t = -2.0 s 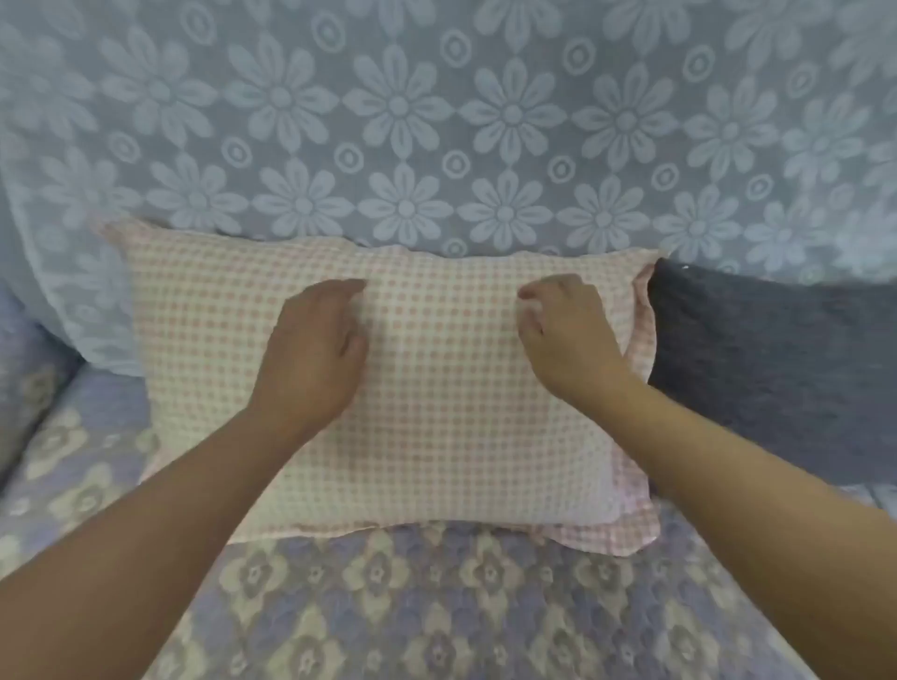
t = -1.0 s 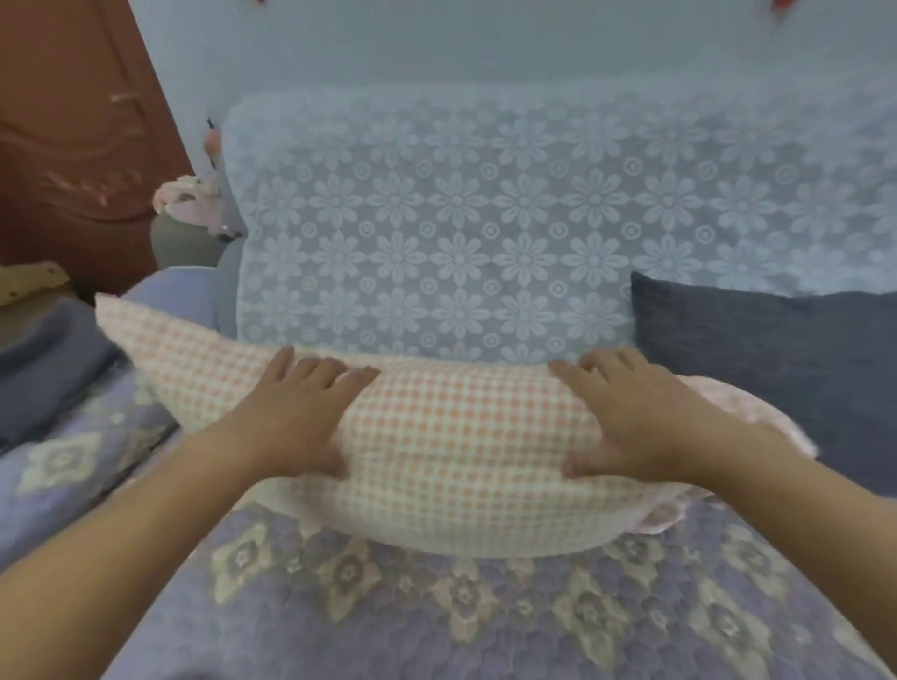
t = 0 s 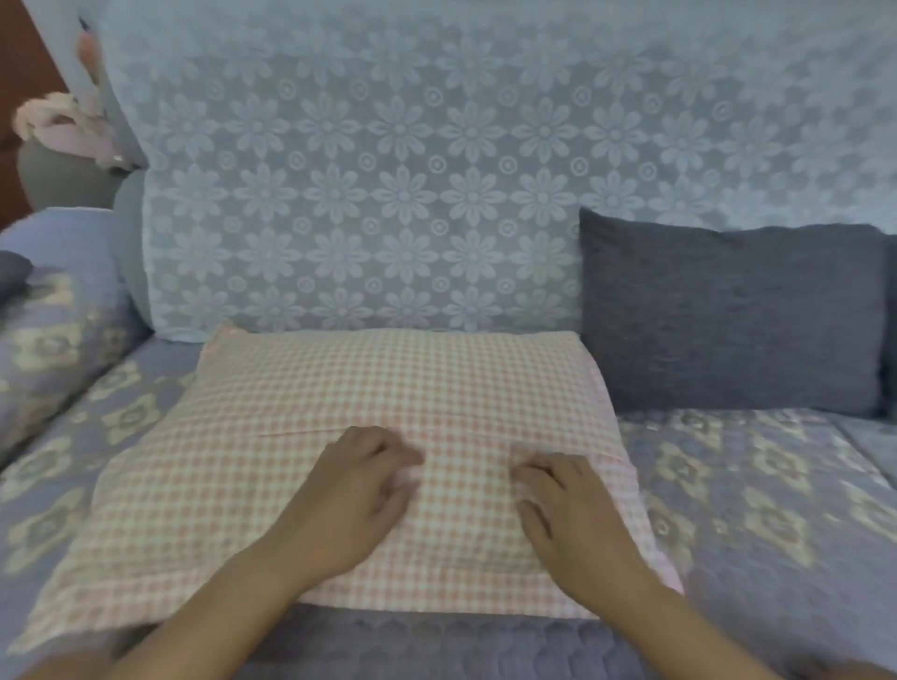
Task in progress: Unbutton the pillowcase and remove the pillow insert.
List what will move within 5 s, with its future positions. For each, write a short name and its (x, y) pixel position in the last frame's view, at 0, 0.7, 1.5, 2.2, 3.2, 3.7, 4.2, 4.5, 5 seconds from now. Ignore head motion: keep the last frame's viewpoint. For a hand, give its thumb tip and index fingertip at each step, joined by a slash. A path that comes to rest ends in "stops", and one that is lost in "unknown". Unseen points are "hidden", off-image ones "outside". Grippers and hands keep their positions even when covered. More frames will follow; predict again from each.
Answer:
pink checkered pillowcase: (406, 449) (440, 446) (442, 434) (473, 429) (453, 457) (463, 463) (472, 461) (478, 461) (470, 468)
left hand: (412, 484)/(424, 462) (589, 443)/(588, 423) (572, 407)/(562, 423) (620, 454)/(601, 473) (615, 477)/(596, 472) (606, 474)/(598, 465) (622, 482)/(607, 471) (616, 467)/(607, 469) (625, 456)/(611, 467)
right hand: (521, 500)/(512, 478) (621, 440)/(608, 445) (619, 458)/(627, 481) (624, 436)/(625, 454) (629, 453)/(629, 461) (637, 458)/(626, 465) (636, 467)/(623, 474) (632, 463)/(625, 478) (641, 468)/(637, 485)

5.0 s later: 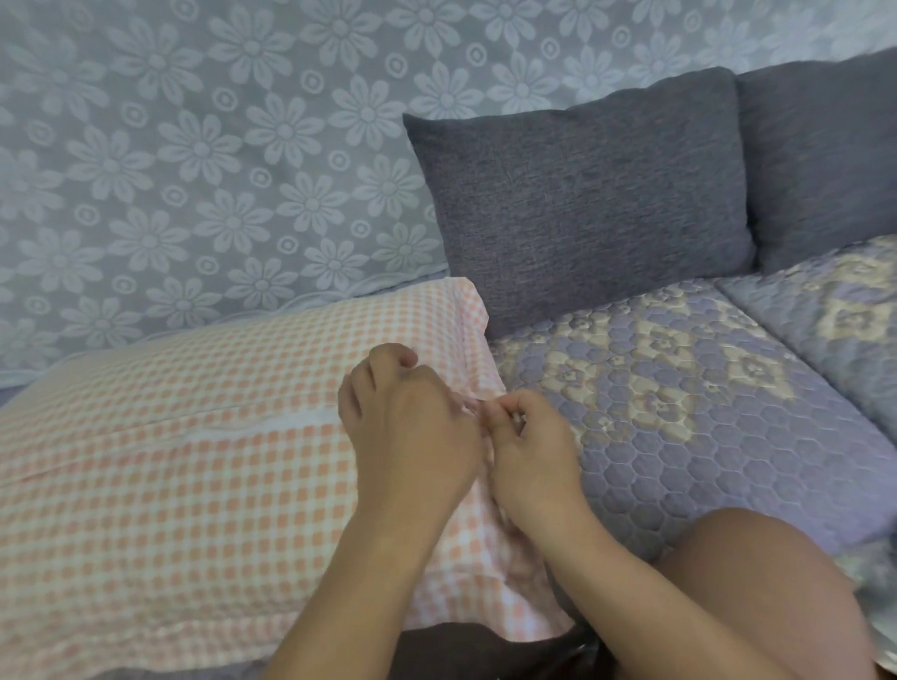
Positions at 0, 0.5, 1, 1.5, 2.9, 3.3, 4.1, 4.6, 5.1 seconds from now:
pink checkered pillowcase: (259, 463) (263, 468) (267, 463) (263, 449) (264, 471) (239, 476) (239, 480) (251, 474) (173, 450)
left hand: (450, 394)/(448, 407) (450, 416)/(446, 428) (444, 399)/(455, 422) (448, 430)/(467, 420) (471, 423)/(460, 434) (376, 415)/(373, 427) outside outside (184, 509)/(203, 500)
right hand: (483, 399)/(482, 418) (469, 424)/(472, 414) (456, 422)/(451, 411) (476, 427)/(471, 417) (491, 443)/(471, 438) (502, 443)/(508, 440) (261, 438)/(258, 447) (275, 442)/(265, 455) (281, 473)/(300, 479)

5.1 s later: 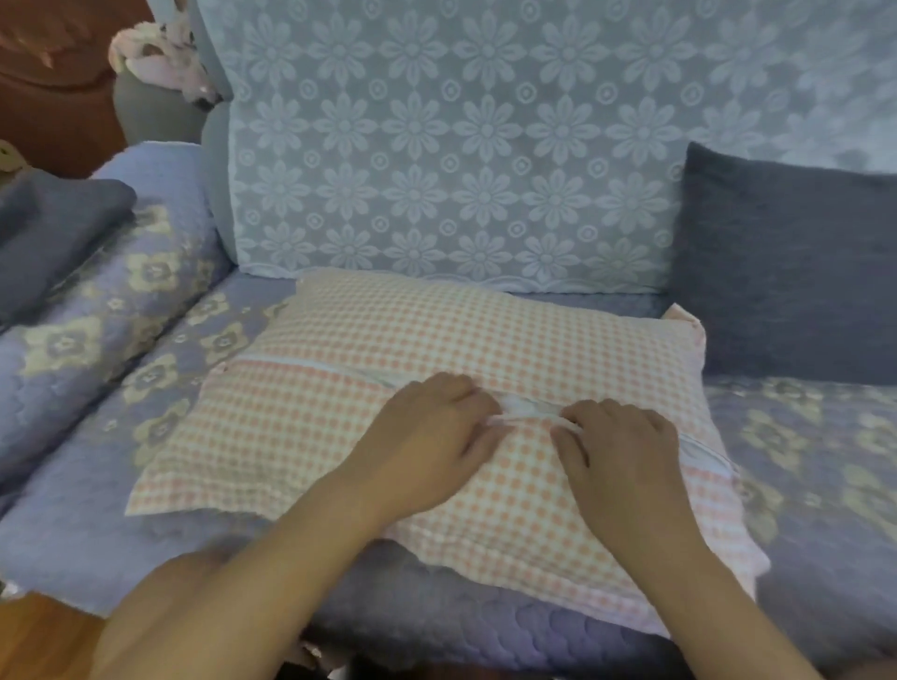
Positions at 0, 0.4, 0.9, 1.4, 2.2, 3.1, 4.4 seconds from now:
pink checkered pillowcase: (462, 372) (464, 363) (500, 358) (500, 323) (463, 324) (474, 325) (403, 515)
white pillow insert: hidden (504, 461) (468, 434) (566, 484) (532, 423) (536, 424) (479, 423)
left hand: (501, 421)/(495, 420) (577, 559)/(612, 552) (616, 545)/(701, 475) (626, 446)/(665, 377) (518, 473)/(514, 426) (281, 556)/(304, 504) (235, 453)/(253, 451)
right hand: (566, 423)/(566, 435) (685, 595)/(688, 598) (688, 596)/(705, 586) (734, 563)/(699, 530) (717, 408)/(716, 420) (437, 435)/(417, 365) (419, 308)/(396, 306)

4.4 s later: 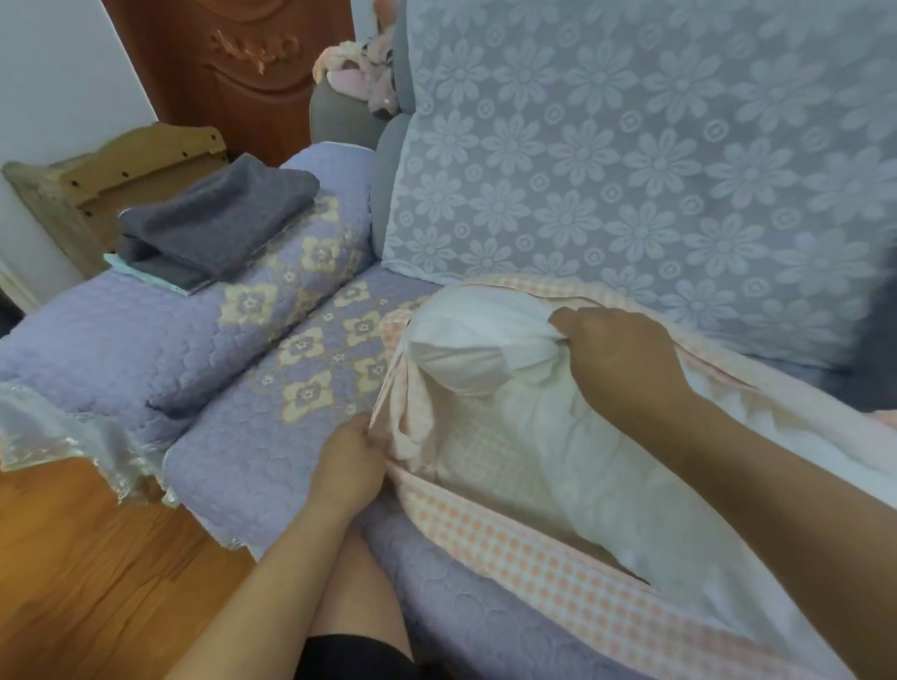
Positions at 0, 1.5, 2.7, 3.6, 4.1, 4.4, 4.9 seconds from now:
pink checkered pillowcase: (519, 540) (657, 402) (667, 394) (748, 420) (531, 313) (569, 274) (717, 371)
white pillow insert: (631, 470) (569, 535) (645, 493) (591, 581) (591, 581) (591, 581) (677, 520)
left hand: (374, 434)/(389, 436) (427, 413)/(378, 411) (458, 333)/(470, 329) (504, 351)/(516, 351) (466, 324)/(469, 334) (558, 250)/(545, 268) (623, 444)/(582, 387)
right hand: (592, 336)/(563, 330) (511, 421)/(500, 371) (408, 565)/(394, 461) (528, 449)/(532, 355) (593, 320)/(580, 319) (601, 291)/(612, 306) (754, 415)/(772, 371)

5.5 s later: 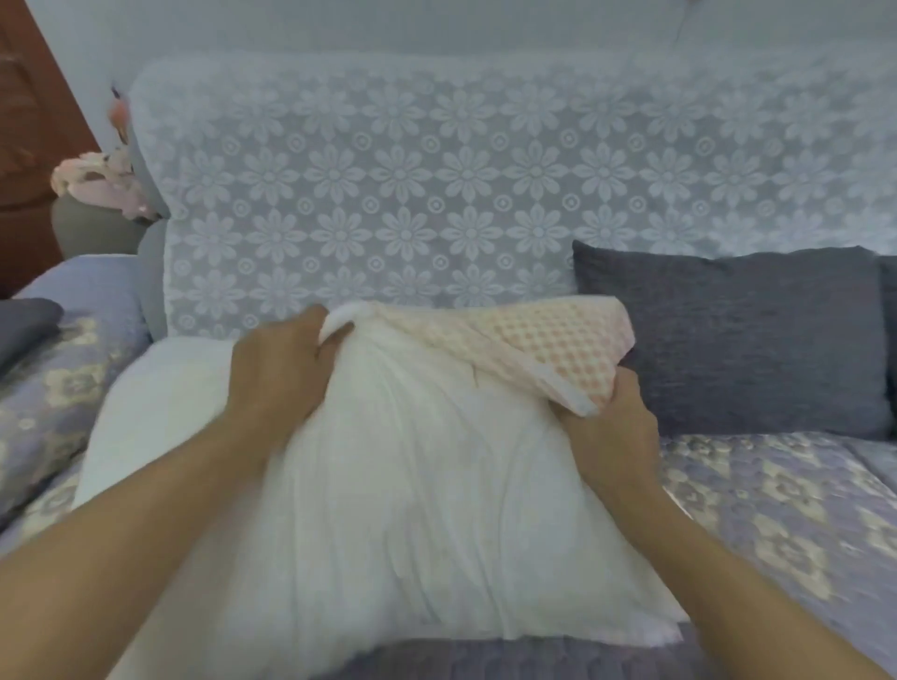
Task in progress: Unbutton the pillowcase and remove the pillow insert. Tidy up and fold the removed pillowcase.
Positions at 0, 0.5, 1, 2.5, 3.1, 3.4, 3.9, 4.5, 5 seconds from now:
pink checkered pillowcase: (533, 344) (499, 376) (500, 392) (659, 470) (659, 470) (659, 470) (659, 470) (715, 472) (580, 573)
white pillow insert: (392, 491) (373, 460) (337, 465) (397, 439) (388, 403) (401, 388) (320, 369) stops
left hand: (342, 319)/(321, 334) (336, 413)/(330, 393) (312, 473)/(307, 473) (435, 355)/(427, 319) (308, 459)/(327, 477) (285, 406)/(304, 408) (266, 383)/(252, 394) (567, 468)/(582, 476) (430, 510)/(426, 504)
right hand: (558, 394)/(593, 378) (548, 410)/(584, 360) (484, 304)/(475, 300) (723, 435)/(745, 421) (525, 403)/(535, 397) (555, 367)/(547, 370) (455, 396)/(466, 371) (775, 406)/(752, 417) (619, 482)/(614, 479)

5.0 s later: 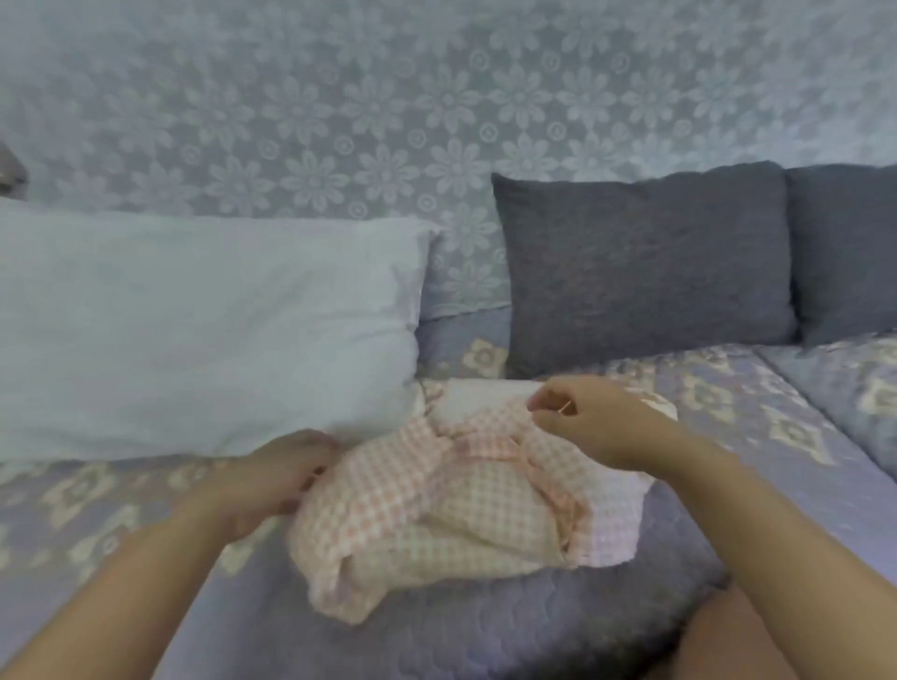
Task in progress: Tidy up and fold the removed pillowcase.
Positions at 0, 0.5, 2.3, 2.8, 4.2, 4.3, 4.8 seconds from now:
pink checkered pillowcase: (476, 498) (487, 491) (685, 464) (597, 489) (720, 541) (709, 531) (714, 461)
left hand: (349, 462)/(350, 457) (342, 490)/(349, 487) (645, 463)/(654, 459) (506, 491)/(478, 475) (638, 505)/(636, 524) (622, 565)/(638, 581) (571, 310)/(530, 283)
right hand: (533, 409)/(529, 407) (599, 442)/(586, 446) (865, 359)/(892, 362) (576, 406)/(578, 384) (721, 401)/(711, 401) (690, 368)/(672, 369) (706, 231)/(659, 239)

